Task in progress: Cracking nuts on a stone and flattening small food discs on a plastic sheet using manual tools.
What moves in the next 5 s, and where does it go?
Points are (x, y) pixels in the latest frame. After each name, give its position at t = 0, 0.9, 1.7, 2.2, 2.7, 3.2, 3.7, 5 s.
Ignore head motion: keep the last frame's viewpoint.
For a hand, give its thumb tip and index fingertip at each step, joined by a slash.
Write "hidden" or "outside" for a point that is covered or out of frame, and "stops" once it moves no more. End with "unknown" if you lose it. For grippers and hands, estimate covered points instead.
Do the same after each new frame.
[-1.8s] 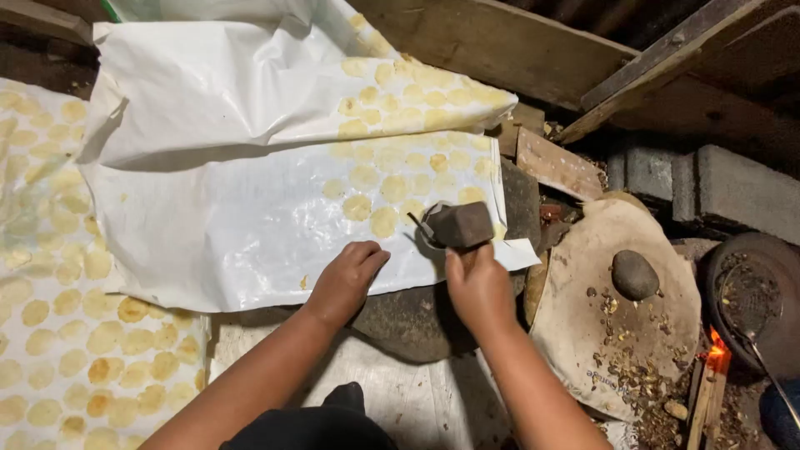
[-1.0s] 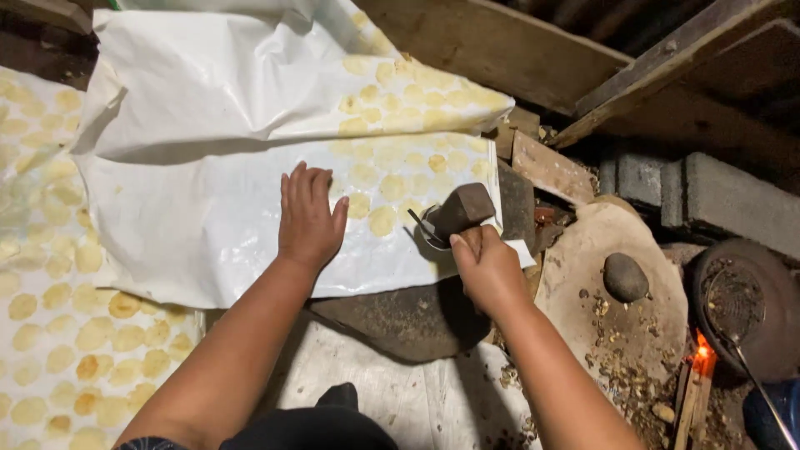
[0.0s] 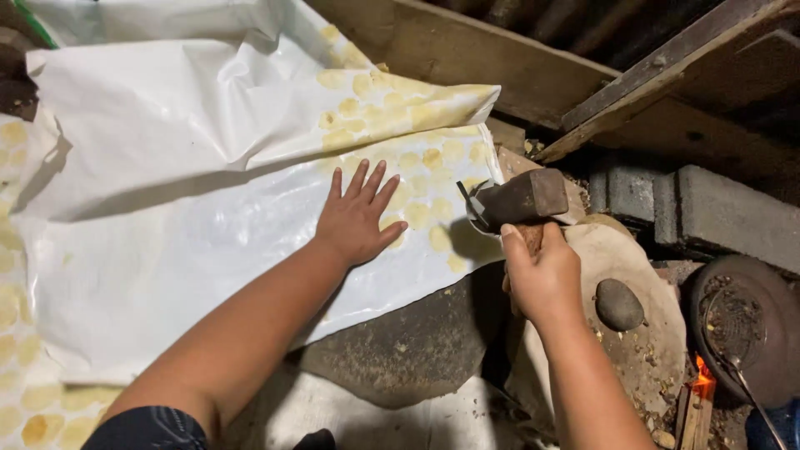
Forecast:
metal hammer with wooden handle: (525, 207) (484, 241) stops
white plastic sheet partly covered with yellow discs: (256, 194) (569, 272) stops
wire mesh strainer with long metal handle: (738, 370) (738, 370) (704, 372) (736, 385) (799, 395) outside stops
batch of roasted nuts in dark shells: hidden hidden (715, 334) (744, 343) (610, 366) stops
left hand: (406, 226)/(394, 182) (411, 370)/(429, 333) (623, 429)/(681, 422) (586, 387)/(586, 319) (596, 389)/(595, 321) (594, 384)/(597, 333) (600, 383)/(606, 333) (595, 383)/(603, 336)
right hand: (500, 235)/(526, 253) (688, 388)/(684, 373) outside outside outside outside outside outside

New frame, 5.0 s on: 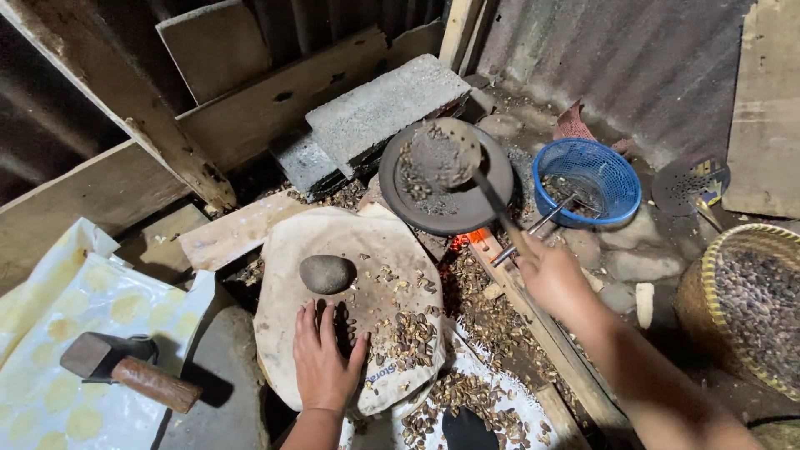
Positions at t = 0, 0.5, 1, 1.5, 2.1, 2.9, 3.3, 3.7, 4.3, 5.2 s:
wire mesh strainer with long metal handle: (558, 210) (558, 210) (555, 205) (649, 252) (623, 266) (543, 308) stops
perforated metal skimmer with wooden handle: (481, 181) (488, 174) (459, 209) stops
round grey pounding stone: (326, 274) (326, 274) (326, 274) (326, 274) (308, 277) (378, 305) (380, 302) (364, 308) (369, 308) (338, 310)
batch of roasted nuts in dark shells: (342, 325) (342, 325) (342, 325) (342, 325) (328, 329) (333, 323) (335, 316) (329, 324) (330, 322) (325, 340)
left hand: (365, 338)/(329, 305) (362, 339)/(330, 308) (357, 340)/(330, 310) (354, 337)/(327, 307) (348, 336)/(343, 321) (340, 321)/(335, 312) (347, 317)/(340, 313) (337, 322)/(333, 310) (342, 319)/(333, 318) (325, 327)/(317, 316)
right hand: (525, 264)/(524, 239) (536, 263)/(523, 220) (516, 224)/(520, 240) (608, 332)/(624, 326) (316, 296)/(296, 266) (367, 321)/(358, 288) (366, 314)/(374, 284) (356, 321)/(355, 291) (354, 327)/(357, 302) (332, 330)/(325, 302)

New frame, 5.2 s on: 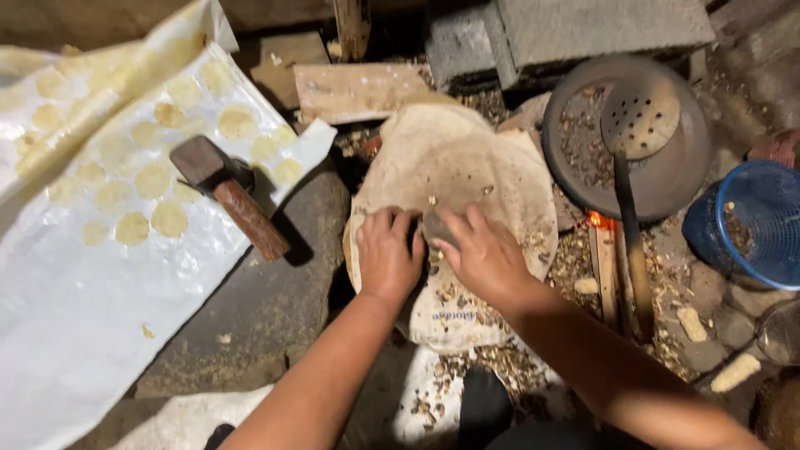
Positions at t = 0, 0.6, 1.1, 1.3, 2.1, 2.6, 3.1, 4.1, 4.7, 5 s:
round grey pounding stone: (442, 226) (448, 218) (442, 220) (449, 217) (449, 217) (439, 214) (446, 219) (425, 221) (432, 215) (426, 230)
batch of roasted nuts in dark shells: (425, 250) (423, 253) (418, 263) stops
left hand: (422, 236)/(418, 221) (421, 233)/(414, 223) (409, 232)/(408, 225) (420, 237)/(412, 228) (419, 232)/(413, 226) (403, 235)/(402, 218) (402, 231)/(398, 225) (397, 236)/(395, 230) (397, 233)/(401, 225) (397, 240)/(387, 207)
right hand: (438, 244)/(442, 212) (443, 229)/(451, 198) (436, 233)/(441, 208) (438, 229)/(446, 198) (443, 231)/(450, 196) (436, 231)/(437, 196) (438, 229)/(455, 207) (424, 238)/(425, 211) (430, 226)/(437, 197) (424, 241)/(426, 208)

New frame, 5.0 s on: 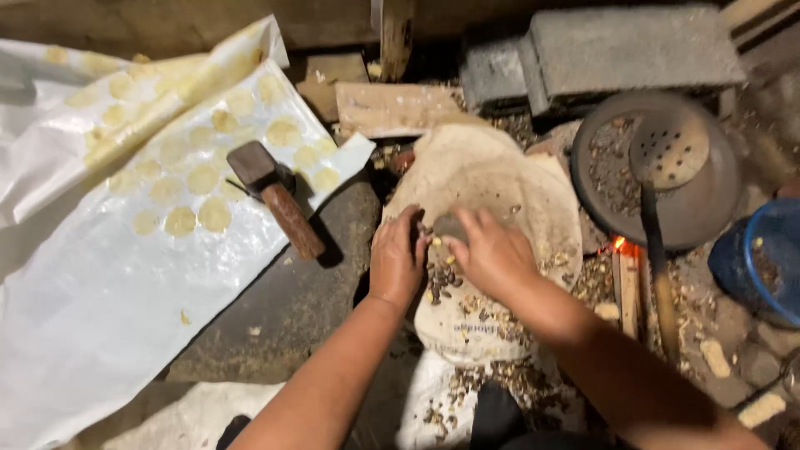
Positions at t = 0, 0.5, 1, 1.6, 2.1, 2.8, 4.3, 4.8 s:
round grey pounding stone: (452, 230) (453, 204) (478, 214) (522, 235) (499, 202) (508, 200) (515, 202) (515, 202)
left hand: (423, 239)/(415, 207) (431, 228)/(421, 212) (436, 249)/(428, 240) (464, 221)/(454, 215) (451, 230)/(449, 215) (456, 248)/(463, 219) (419, 247)/(419, 245) (422, 237)/(424, 233)
right hand: (450, 241)/(454, 209) (449, 212)/(456, 186) (468, 222)/(472, 193) (504, 234)/(516, 209) (492, 213)/(500, 184) (495, 225)/(497, 212) (466, 257)/(462, 249) (463, 259)/(459, 258)

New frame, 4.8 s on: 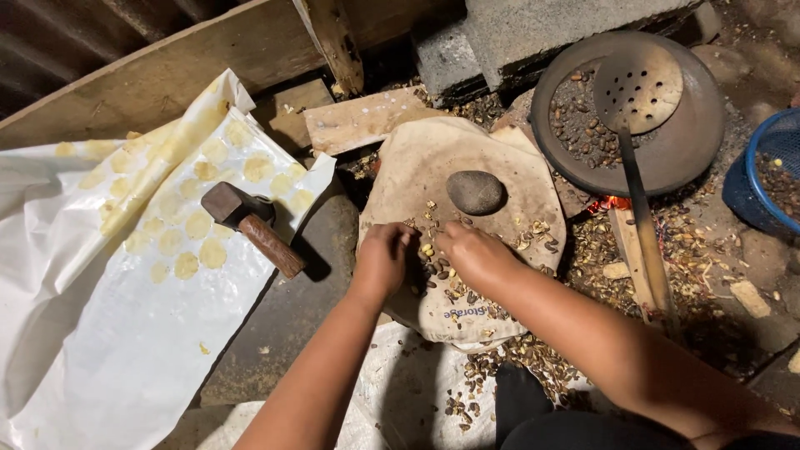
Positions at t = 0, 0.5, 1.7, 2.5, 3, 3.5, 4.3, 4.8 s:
handful of pale yellow nut kernels: (426, 250) (406, 260) hidden (361, 254) (359, 256) (382, 258) (380, 277) hidden
left hand: (407, 238)/(409, 233) (403, 245)/(408, 245) (415, 239)/(418, 233) (368, 235)/(385, 218) (370, 237)/(377, 238) (383, 242)/(403, 233) (424, 241)/(435, 249) (140, 295)/(152, 279)
right hand: (450, 251)/(447, 251) (441, 245)/(441, 236) (461, 269)/(456, 258) (447, 236)/(442, 236) (467, 252)/(455, 248) (461, 248)/(450, 240) (431, 249)/(422, 239) (286, 266)/(309, 228)

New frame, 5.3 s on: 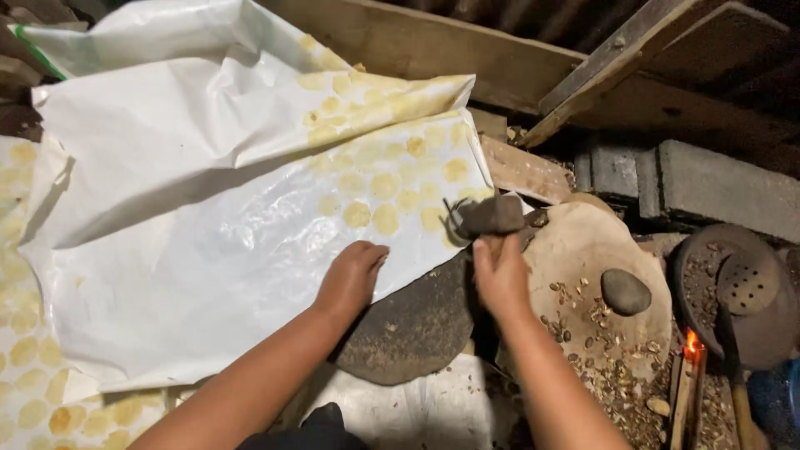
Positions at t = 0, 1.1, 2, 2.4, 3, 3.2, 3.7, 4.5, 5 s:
metal hammer with wooden handle: (490, 222) (459, 266) (456, 266) (468, 234) (458, 257) (471, 230) (488, 237) (464, 230) (428, 235)
left hand: (383, 260)/(389, 252) (410, 252)/(405, 243) (404, 254)/(403, 238) (394, 266)/(392, 256) (394, 258)/(392, 255) (420, 274)/(413, 256) (423, 276)/(424, 262) (405, 246)/(410, 225) (387, 274)/(375, 256)
right hand: (475, 243)/(489, 247) (450, 285)/(478, 277) (439, 288)/(466, 296) (459, 252)/(477, 261) (451, 275)/(473, 274) (454, 253)/(477, 264) (477, 258)/(495, 276) (448, 257)/(469, 260) (423, 258)/(443, 263)

